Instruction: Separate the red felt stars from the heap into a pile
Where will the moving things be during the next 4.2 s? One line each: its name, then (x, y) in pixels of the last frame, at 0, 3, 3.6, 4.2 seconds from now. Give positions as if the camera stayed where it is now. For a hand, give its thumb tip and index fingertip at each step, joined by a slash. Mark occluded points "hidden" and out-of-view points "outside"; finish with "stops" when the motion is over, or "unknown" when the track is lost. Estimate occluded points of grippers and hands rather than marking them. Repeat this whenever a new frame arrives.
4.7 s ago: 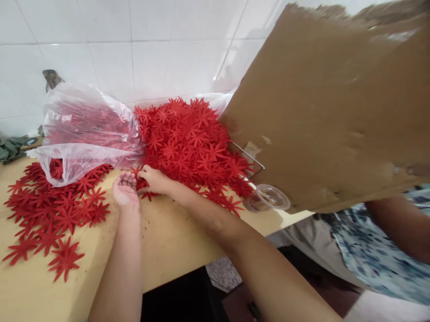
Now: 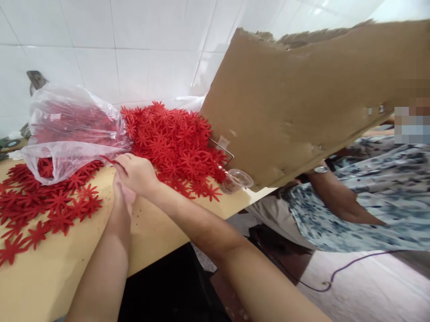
right hand: (114, 166)/(114, 165) (112, 169)/(103, 161) (100, 184)/(91, 176) (122, 166)/(117, 159)

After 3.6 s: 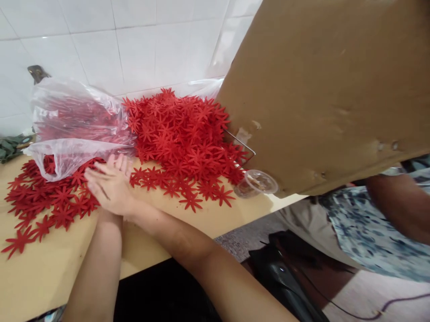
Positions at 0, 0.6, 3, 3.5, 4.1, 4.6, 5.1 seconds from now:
left hand: (99, 168)/(107, 152) (121, 168)/(129, 158) unknown
right hand: (92, 187)/(86, 177) (119, 166)/(116, 157) (109, 169)/(109, 151) (101, 182)/(96, 158) (117, 168)/(112, 149) (115, 169)/(114, 153) (111, 172)/(114, 156)

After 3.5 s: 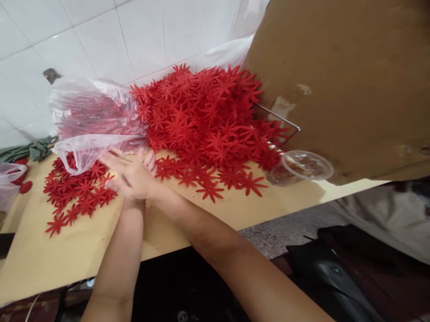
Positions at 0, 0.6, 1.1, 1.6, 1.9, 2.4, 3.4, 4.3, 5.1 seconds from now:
stack of red felt stars: hidden hidden hidden hidden (143, 166) (141, 163) (142, 162) (150, 159) (155, 158)
right hand: (111, 175)/(106, 152) (125, 160)/(121, 141) (125, 161)/(124, 145) (122, 164)/(124, 148) (150, 143)/(146, 140) (179, 147)/(175, 149) (285, 174)/(297, 179) (150, 157)/(150, 161) (158, 155)/(155, 152)

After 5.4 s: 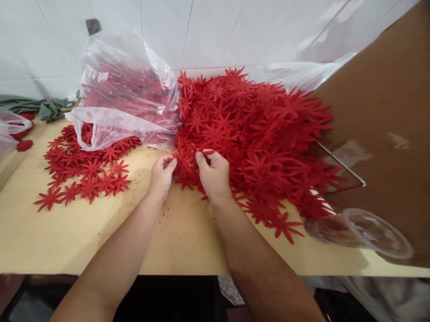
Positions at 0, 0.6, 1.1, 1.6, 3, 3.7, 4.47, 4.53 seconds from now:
stack of red felt stars: (183, 162) (184, 162) (183, 162) (184, 157) (183, 161) (175, 153) (181, 153) (180, 154)
left hand: (177, 159)/(175, 159) (185, 162)/(181, 160) (188, 162)/(185, 158) (181, 160)/(179, 160) (186, 161)/(183, 161) (175, 156)/(172, 156) (181, 158)/(177, 158) (178, 157)/(173, 157)
right hand: (197, 151)/(196, 155) (191, 155)/(193, 158) (188, 155)/(187, 158) (192, 154)/(193, 158) (188, 157)/(190, 164) (202, 150)/(200, 155) (184, 160)/(186, 167) (182, 162)/(185, 166)

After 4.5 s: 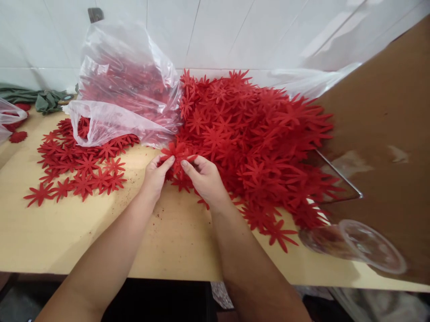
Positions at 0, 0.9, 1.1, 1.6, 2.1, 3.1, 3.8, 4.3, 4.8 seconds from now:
left hand: (176, 157)/(172, 157) (185, 162)/(180, 162) (179, 159)/(174, 159) (181, 161)/(177, 160) (182, 162)/(180, 163) (176, 157)/(176, 156) (184, 162)/(183, 167) (187, 162)/(187, 163) (180, 160)/(179, 161)

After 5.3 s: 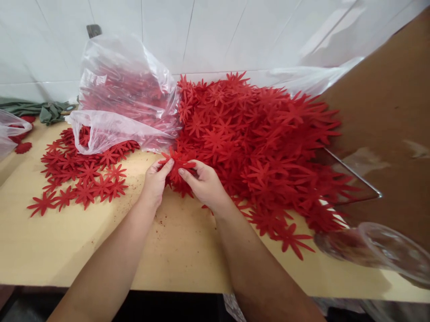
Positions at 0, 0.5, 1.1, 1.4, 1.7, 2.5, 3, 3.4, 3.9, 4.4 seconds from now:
stack of red felt stars: (178, 164) (170, 162) (177, 163) (173, 161) (184, 160) (176, 163) (158, 160) (166, 162) (176, 162) (175, 162)
left hand: (174, 160)/(170, 161) (171, 158)/(167, 160) (175, 159)/(170, 161) (174, 157)/(167, 158) (181, 162)/(175, 161) (176, 160)/(169, 157) (160, 152)/(155, 154) (167, 156)/(162, 157) (174, 159)/(170, 158) (173, 159)/(168, 160)
right hand: (178, 169)/(177, 169) (178, 168)/(181, 172) (187, 163)/(191, 162) (191, 157)/(192, 163) (187, 161)/(184, 165) (185, 162)/(185, 169) (192, 157)/(192, 164) (201, 153)/(205, 158) (186, 161)/(181, 156) (191, 157)/(190, 161)

